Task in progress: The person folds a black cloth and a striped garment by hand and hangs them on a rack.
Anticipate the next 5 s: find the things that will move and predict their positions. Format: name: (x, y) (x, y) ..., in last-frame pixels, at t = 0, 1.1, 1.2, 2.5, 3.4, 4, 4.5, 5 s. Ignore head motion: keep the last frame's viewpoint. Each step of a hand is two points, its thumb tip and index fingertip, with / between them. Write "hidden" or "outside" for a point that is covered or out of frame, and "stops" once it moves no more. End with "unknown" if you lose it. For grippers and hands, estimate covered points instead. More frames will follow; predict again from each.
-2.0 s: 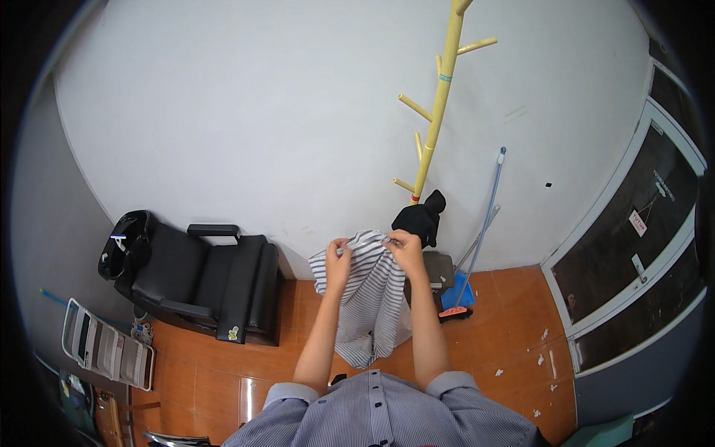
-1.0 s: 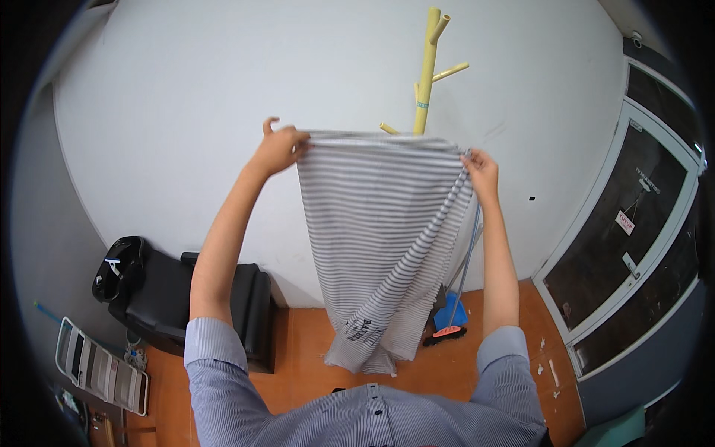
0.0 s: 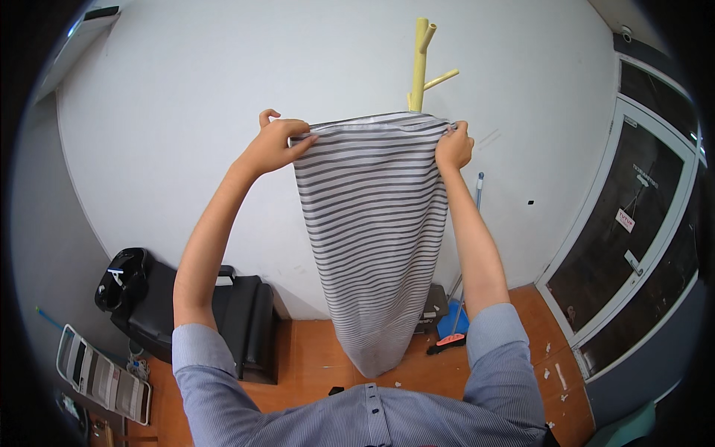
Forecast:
gray and white striped cape: (373, 229) (361, 232) (361, 232) (353, 229) (339, 279) (345, 285) (354, 276) (354, 234)
left hand: (313, 137)/(298, 145) (265, 133)/(262, 133) (264, 132)/(263, 132) (273, 106)/(256, 124) (332, 205)/(342, 182) (335, 208)/(340, 182) (301, 194)/(307, 196) (303, 117)/(306, 122)
right hand: (452, 132)/(456, 127) (414, 134)/(418, 132) (413, 135)/(418, 132) (414, 139)/(418, 131) (340, 232)/(345, 221) (347, 219)/(346, 214) (359, 204)/(362, 194) (360, 143)/(367, 134)

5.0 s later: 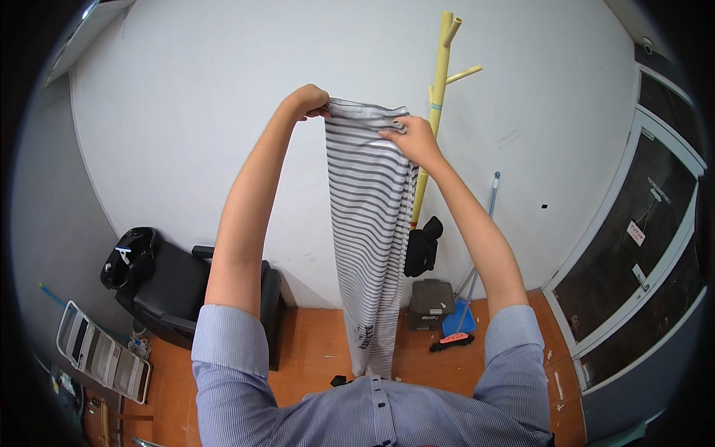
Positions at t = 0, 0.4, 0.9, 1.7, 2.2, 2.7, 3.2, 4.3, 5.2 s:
gray and white striped cape: (369, 223) (373, 212) (361, 223) (390, 206) (401, 266) (341, 285) (293, 274) (342, 274) (390, 243)
left hand: (324, 103)/(327, 108) (326, 80)/(330, 84) (323, 144)/(341, 170) (332, 304)/(357, 298) (324, 261)/(332, 254) (279, 250)/(288, 240) (253, 253)/(275, 248) (321, 210)/(330, 219) (395, 203)/(385, 212)
right hand: (381, 132)/(388, 124) (393, 102)/(405, 97) (381, 110)/(392, 106) (427, 104)/(435, 102) (561, 236)/(556, 234) (471, 301)/(471, 303) (353, 247)/(350, 248) (348, 225)/(351, 215) (406, 223)/(403, 217)

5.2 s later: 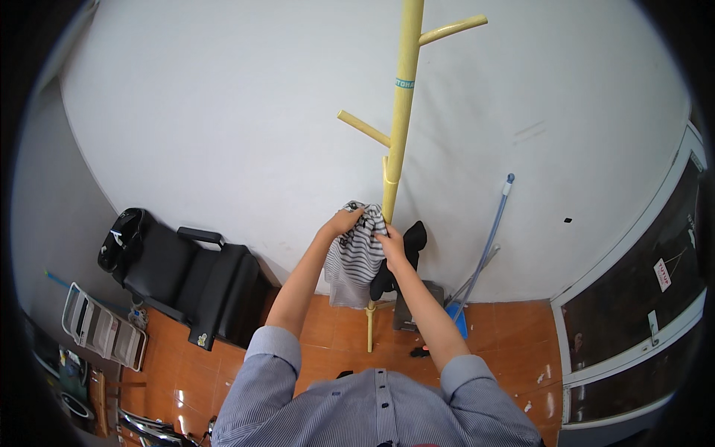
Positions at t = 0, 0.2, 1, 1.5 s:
left hand: (363, 208)/(355, 215) (375, 220)/(359, 226) (315, 250)/(318, 251) (190, 333)/(198, 329)
right hand: (375, 234)/(374, 225) (379, 243)/(382, 237) (350, 247)/(346, 243) (221, 301)/(217, 303)

